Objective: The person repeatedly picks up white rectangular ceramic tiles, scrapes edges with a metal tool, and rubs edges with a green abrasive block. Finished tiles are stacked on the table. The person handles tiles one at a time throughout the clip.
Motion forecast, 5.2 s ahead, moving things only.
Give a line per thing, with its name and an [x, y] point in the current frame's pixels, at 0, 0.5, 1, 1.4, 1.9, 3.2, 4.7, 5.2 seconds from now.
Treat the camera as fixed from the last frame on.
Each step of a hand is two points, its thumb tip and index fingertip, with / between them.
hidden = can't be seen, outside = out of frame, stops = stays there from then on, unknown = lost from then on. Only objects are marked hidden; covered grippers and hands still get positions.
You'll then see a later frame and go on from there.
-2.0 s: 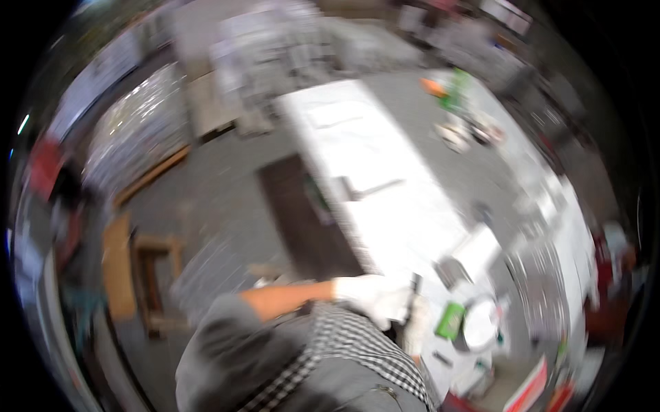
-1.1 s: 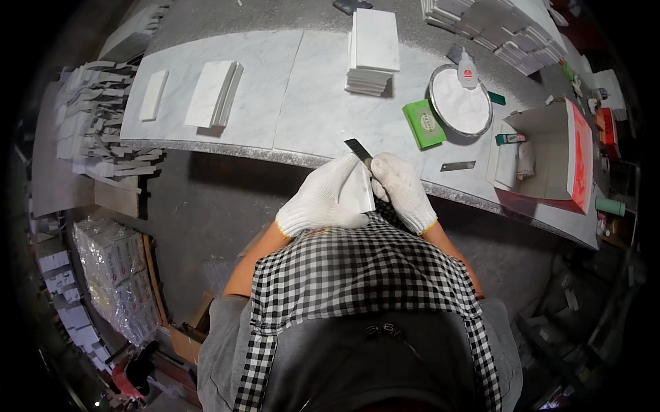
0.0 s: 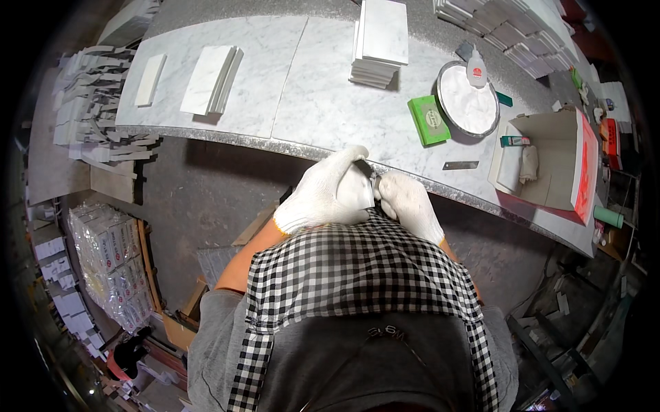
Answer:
white rectangular tile: [358, 190] [357, 193] [357, 165] [337, 155] [309, 141] [285, 167] [269, 178] [285, 181]
flat metal scraper blade: [366, 170] [363, 176] [368, 148] [347, 125] [359, 91] [293, 114] hidden hidden
left hand: [362, 213]/[364, 156] [365, 210]/[367, 164] [361, 197]/[357, 164] [342, 177]/[326, 137] [334, 164]/[320, 123] [309, 192]/[290, 171] [296, 206]/[254, 156] [306, 214]/[278, 174]
right hand: [381, 179]/[378, 197] [375, 184]/[376, 201] [379, 163]/[379, 173] [357, 134]/[365, 144] [370, 104]/[364, 110] [300, 126]/[302, 126] [285, 143]/[285, 138] [291, 141]/[290, 134]

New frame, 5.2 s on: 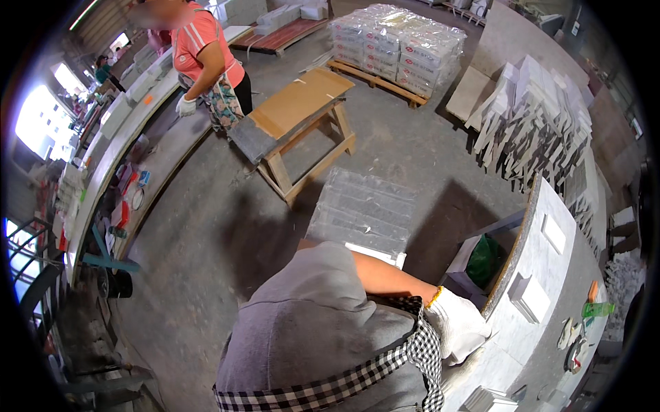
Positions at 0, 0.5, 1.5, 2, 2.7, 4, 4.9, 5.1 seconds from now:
white rectangular tile: [466, 346] [469, 331] [468, 336] [466, 336] [470, 315] [472, 301] [475, 309] [473, 310]
left hand: [439, 352]/[469, 339] [438, 343]/[482, 325] [449, 349]/[470, 338] [440, 347]/[471, 334] [445, 337]/[479, 310] [451, 323]/[476, 291] [454, 329]/[468, 309] [455, 327]/[464, 309]
right hand: [474, 345]/[473, 338] [477, 324]/[476, 318] [478, 335]/[479, 326] [475, 339]/[477, 331] [480, 316]/[483, 307] [490, 304]/[482, 292] [480, 306]/[482, 298] [486, 305]/[484, 295]

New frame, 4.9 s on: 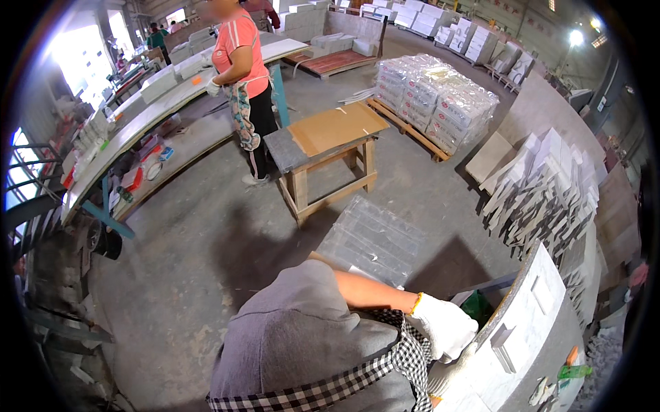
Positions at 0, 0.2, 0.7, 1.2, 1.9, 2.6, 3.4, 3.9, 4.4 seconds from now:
white rectangular tile: [460, 341] [458, 341] [458, 329] [457, 343] [446, 350] [461, 359] [429, 394] [420, 411] outside
flat metal scraper blade: hidden hidden hidden hidden [434, 366] [450, 385] [447, 405] outside outside
left hand: [438, 356]/[453, 341] [439, 354]/[450, 340] [435, 345]/[475, 323] [432, 354]/[464, 335] [435, 372]/[468, 362] [446, 372]/[468, 368] [411, 392]/[434, 400] [403, 406]/outside outside
right hand: [463, 345]/[465, 340] [469, 342]/[469, 336] [468, 342]/[455, 345] [474, 350]/[465, 347] [457, 361]/[456, 353] [435, 390]/[433, 382] [434, 410]/[429, 402] outside outside

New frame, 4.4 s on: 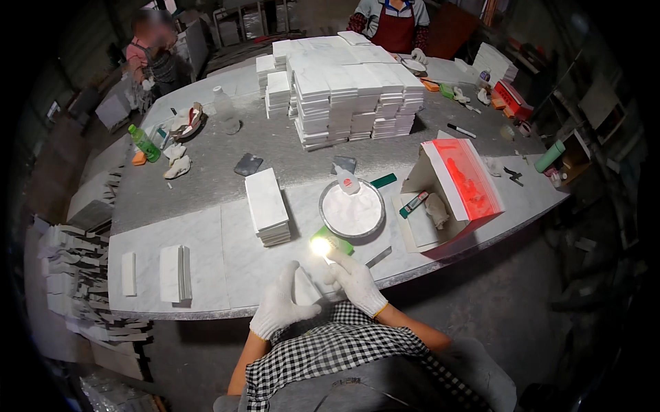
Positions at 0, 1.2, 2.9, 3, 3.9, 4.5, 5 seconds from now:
white rectangular tile: [306, 288] [308, 298] [278, 275] [276, 262] [283, 261] [283, 261] [296, 254]
flat metal scraper blade: [323, 249] hidden [310, 269] [317, 261] [328, 246] [318, 253] [362, 226]
left hand: [317, 309]/[296, 267] [317, 316]/[296, 269] [295, 284]/[265, 248] [294, 280]/[262, 244] [297, 274]/[267, 248] [296, 275]/[266, 245] [301, 255]/[283, 239]
right hand: [333, 266]/[326, 257] [306, 275]/[297, 282] [315, 288]/[314, 283] [321, 285]/[319, 284] [337, 254]/[330, 248] [328, 260]/[323, 262] [374, 239]/[372, 234]

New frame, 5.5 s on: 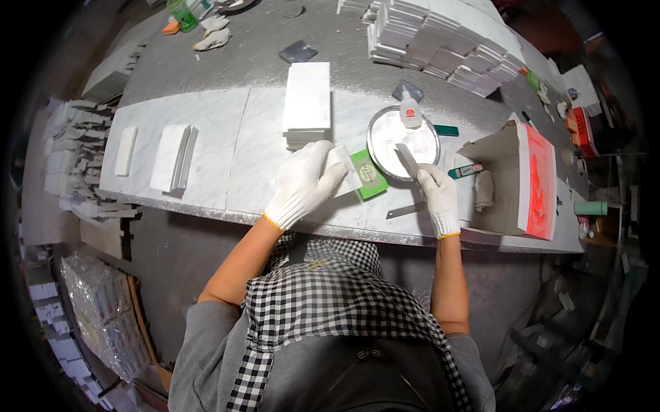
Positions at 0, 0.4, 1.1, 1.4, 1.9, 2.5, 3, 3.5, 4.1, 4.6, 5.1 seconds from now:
white rectangular tile: [341, 174] [351, 182] [350, 187] [351, 188] [352, 188] [352, 193] [347, 195] [352, 192] [353, 183] [360, 176] [370, 172]
left hand: [344, 166]/[331, 150] [353, 176]/[341, 159] [354, 181]/[343, 163] [356, 180]/[344, 163] [356, 181]/[343, 164] [353, 183]/[343, 169] [351, 183]/[343, 173] [356, 176]/[348, 168] [359, 163]/[350, 158] [366, 156]/[353, 148] [375, 153]/[363, 147]

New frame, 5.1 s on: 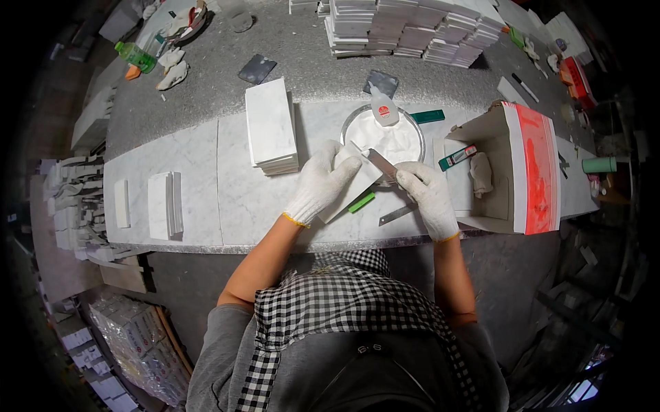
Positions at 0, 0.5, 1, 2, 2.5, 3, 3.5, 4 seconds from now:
white rectangular tile: [354, 181] [355, 180] [356, 178] [362, 174] stops
flat metal scraper blade: [382, 164] [383, 161] [388, 170] [401, 158] [401, 158] [401, 158] [401, 158] hidden
small glue bottle with red label: [384, 107] [384, 107] [384, 107] [384, 107] [393, 118] [400, 177] [398, 175] [398, 131]
left hand: [354, 161]/[342, 155] [358, 161]/[343, 157] [361, 161]/[344, 155] [364, 163]/[345, 154] stops
right hand: [400, 175]/[392, 174] [403, 175]/[398, 170] [408, 180]/[402, 178] [405, 135]/[419, 119] [387, 129]/[398, 119] [401, 181]/[407, 172] [396, 181]/[404, 173] [398, 138]/[402, 131]

